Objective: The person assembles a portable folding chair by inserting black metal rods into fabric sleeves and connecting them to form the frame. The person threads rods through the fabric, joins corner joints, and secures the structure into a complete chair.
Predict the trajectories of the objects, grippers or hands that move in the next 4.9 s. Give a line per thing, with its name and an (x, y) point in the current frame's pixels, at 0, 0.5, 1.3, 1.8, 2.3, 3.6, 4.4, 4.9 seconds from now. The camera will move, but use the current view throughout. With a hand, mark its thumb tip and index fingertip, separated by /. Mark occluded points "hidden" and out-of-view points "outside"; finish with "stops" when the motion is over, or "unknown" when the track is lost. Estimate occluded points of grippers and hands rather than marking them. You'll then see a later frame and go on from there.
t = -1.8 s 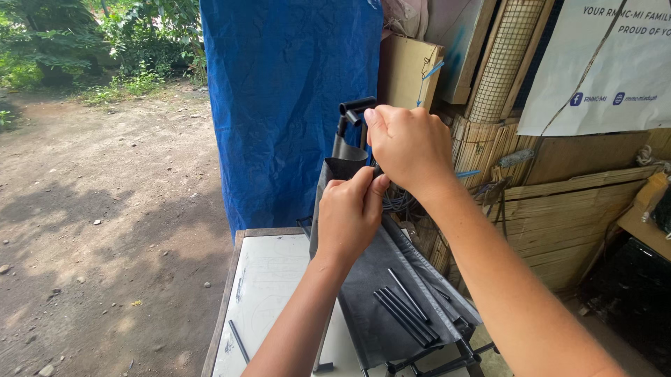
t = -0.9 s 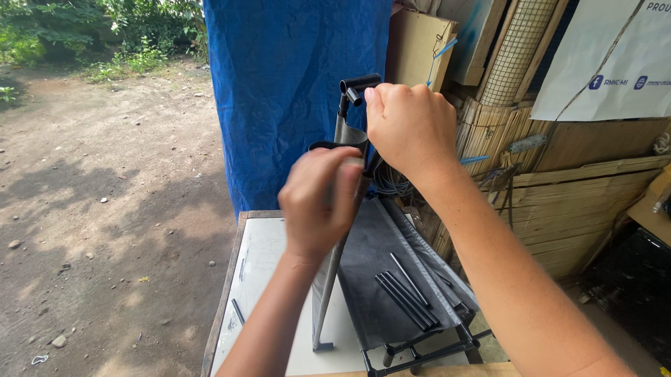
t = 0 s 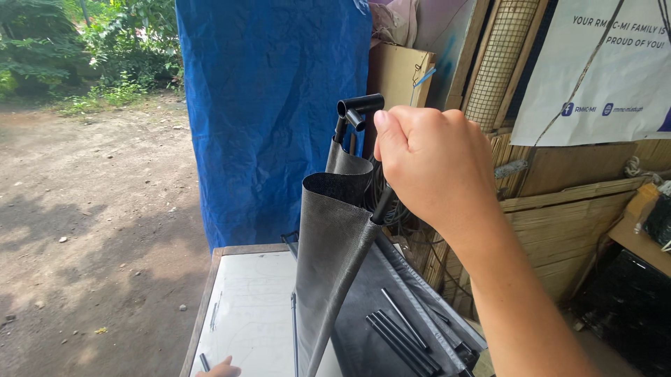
grey fabric panel with rod frame: (328, 257) (326, 261) (318, 271) (319, 286) (323, 284) (317, 278) (314, 281) (314, 329)
short black metal rod: (206, 364) (204, 375) (210, 376) (237, 225) (315, 142) (316, 142) (315, 147) (345, 184)
left hand: (228, 358)/(217, 344) outside/(220, 373) (236, 338)/(233, 328) (264, 177)/(251, 174) (358, 111)/(350, 121) (347, 119)/(344, 137) (350, 113)/(341, 144) (393, 198)/(382, 191)
right hand: (381, 114)/(382, 153) (387, 105)/(386, 144) (380, 106)/(379, 147) (374, 122)/(382, 159) (366, 132)/(373, 159) (351, 114)/(362, 144) (361, 123)/(365, 159) (372, 115)/(372, 136)

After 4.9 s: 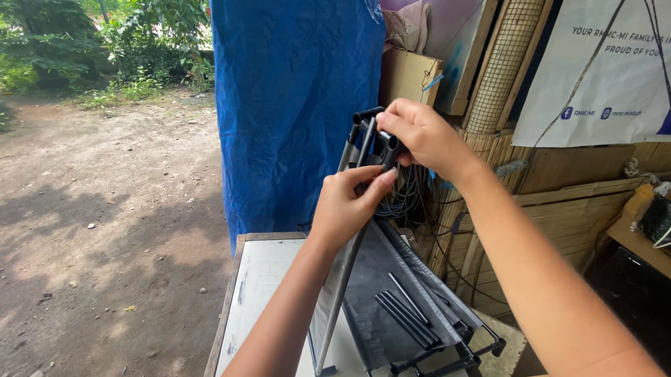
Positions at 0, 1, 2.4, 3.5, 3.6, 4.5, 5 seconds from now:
grey fabric panel with rod frame: (335, 267) (344, 237) (319, 225) (328, 219) (325, 219) (331, 225) (323, 224)
short black metal rod: (360, 165) (382, 112) (408, 112) (373, 107) (366, 114) (366, 118) (351, 126)
left hand: (394, 174)/(387, 170) (381, 156)/(371, 155) (311, 84)/(318, 106) (297, 66)/(306, 91) (299, 66)/(307, 91) (300, 70)/(298, 101) (286, 79)/(287, 106)
right hand: (381, 114)/(380, 129) (386, 93)/(388, 122) (441, 118)/(434, 115) (413, 130)/(413, 118) (410, 138)/(408, 125) (403, 144)/(394, 132) (384, 152)/(377, 141)

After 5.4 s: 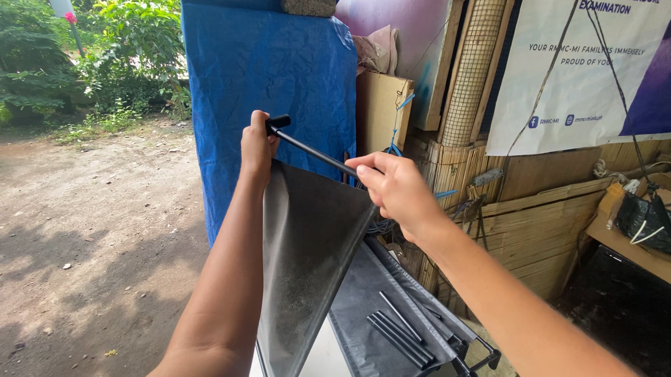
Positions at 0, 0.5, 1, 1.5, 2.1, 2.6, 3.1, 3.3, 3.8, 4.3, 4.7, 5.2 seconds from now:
grey fabric panel with rod frame: (304, 251) (302, 255) (306, 253) (306, 255) (311, 253) (283, 228) (272, 224) (275, 217) (291, 209) (287, 204) (294, 205) (296, 198)
short black metal rod: (323, 157) (321, 164) (326, 165) (324, 169) (328, 163) (312, 150) (304, 146) (305, 137) (305, 139) (306, 140) (315, 146) (323, 148)
left hand: (263, 115)/(266, 139) (282, 106)/(297, 126) (280, 110)/(294, 125) (281, 109)/(295, 126) (286, 99)/(295, 115) (312, 130)/(332, 148) (284, 123)/(315, 140) (283, 117)/(318, 134) (285, 121)/(321, 130) (288, 124)/(322, 135) (302, 127)/(328, 143) (312, 126)/(329, 134)
right hand: (357, 167)/(344, 165) (342, 189)/(334, 171) (346, 172)/(335, 166) (341, 182)/(346, 181) (353, 175)/(344, 172) (356, 155)/(340, 161) (378, 153)/(379, 163) (372, 159)/(373, 164) (358, 169)/(367, 172) (360, 171)/(365, 174) (357, 174)/(369, 178) (359, 174)/(373, 177)

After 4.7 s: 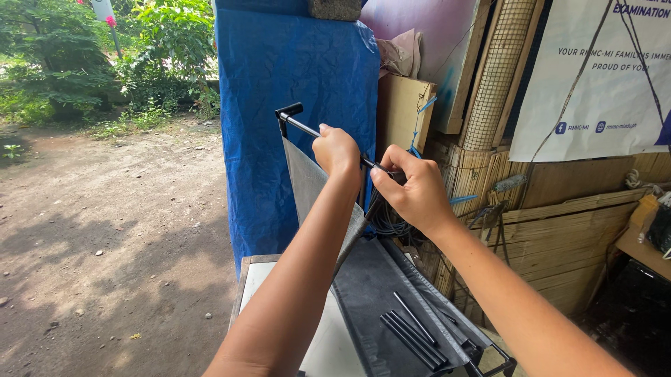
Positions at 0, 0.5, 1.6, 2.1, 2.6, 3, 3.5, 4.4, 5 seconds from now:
grey fabric panel with rod frame: (311, 199) (313, 192) (362, 203) (340, 204) (328, 216) (317, 213) (313, 208) (291, 181) (314, 225)
short black metal rod: (333, 143) (341, 146) (481, 155) (489, 160) (470, 184) (461, 195) (467, 191) (325, 277) (319, 321)
left hand: (322, 125)/(346, 141) (331, 124)/(347, 132) (237, 214)/(231, 230) (189, 232)/(183, 261) (172, 244)/(183, 268) (161, 231)/(172, 249) (157, 224)/(174, 247) (286, 57)/(248, 80) (358, 109)/(325, 118)
right hand: (374, 170)/(385, 175) (375, 170)/(389, 173) (498, 185)/(491, 198) (505, 187)/(500, 207) (485, 203)/(482, 222) (478, 211)/(476, 229) (481, 213)/(477, 235) (395, 115)/(378, 112) (437, 72)/(392, 115)

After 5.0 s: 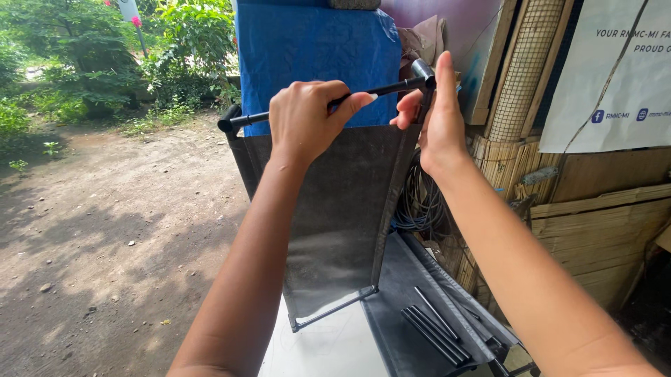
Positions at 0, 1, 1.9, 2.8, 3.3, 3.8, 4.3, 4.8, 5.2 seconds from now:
grey fabric panel with rod frame: (330, 215) (326, 199) (320, 228) (316, 221) (333, 203) (344, 206) (283, 190) (301, 155) (380, 176)
short black metal rod: (335, 308) (325, 301) (308, 322) (297, 338) (210, 286) (214, 270) (132, 202) (161, 52) hidden
left hand: (373, 98)/(340, 108) (197, 70)/(214, 67) (242, 128)/(255, 142) (243, 214)/(241, 221) (239, 309)/(269, 314) (247, 299)/(275, 291) (264, 248)/(286, 248) (268, 191)/(287, 201) (310, 190)/(320, 203)
right hand: (454, 58)/(408, 104) (457, 49)/(432, 65) (418, 119)/(399, 148) (425, 108)/(412, 123) (523, 166)/(492, 178) (525, 168)/(504, 177) (462, 216)/(449, 232) (448, 240)/(450, 255) (460, 122)/(449, 145)

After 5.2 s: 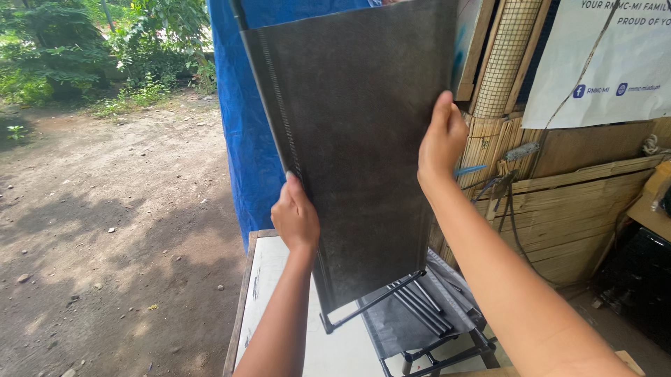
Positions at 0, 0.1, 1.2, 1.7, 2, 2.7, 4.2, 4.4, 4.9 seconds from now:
grey fabric panel with rod frame: (362, 157) (361, 167) (310, 230) (310, 242) (321, 241) (305, 235) (284, 244) (280, 238) (279, 229)
short black metal rod: hidden hidden (311, 95) (298, 109) (308, 105) (303, 114) (290, 124) stops
left hand: (288, 174)/(300, 187) (278, 142)/(288, 154) (210, 117)/(208, 126) (401, 101)/(395, 98) (416, 95)/(413, 88) (387, 121)/(378, 115) (391, 182)/(372, 170) (387, 193)/(372, 173) (392, 173)/(377, 165)
right hand: (444, 98)/(433, 123) (442, 118)/(430, 133) (394, 140)/(379, 151) (377, 162)/(369, 175) (397, 156)/(389, 171) (410, 110)/(395, 126) (397, 112)/(373, 132) (391, 115)/(369, 137) (388, 109)/(371, 140)

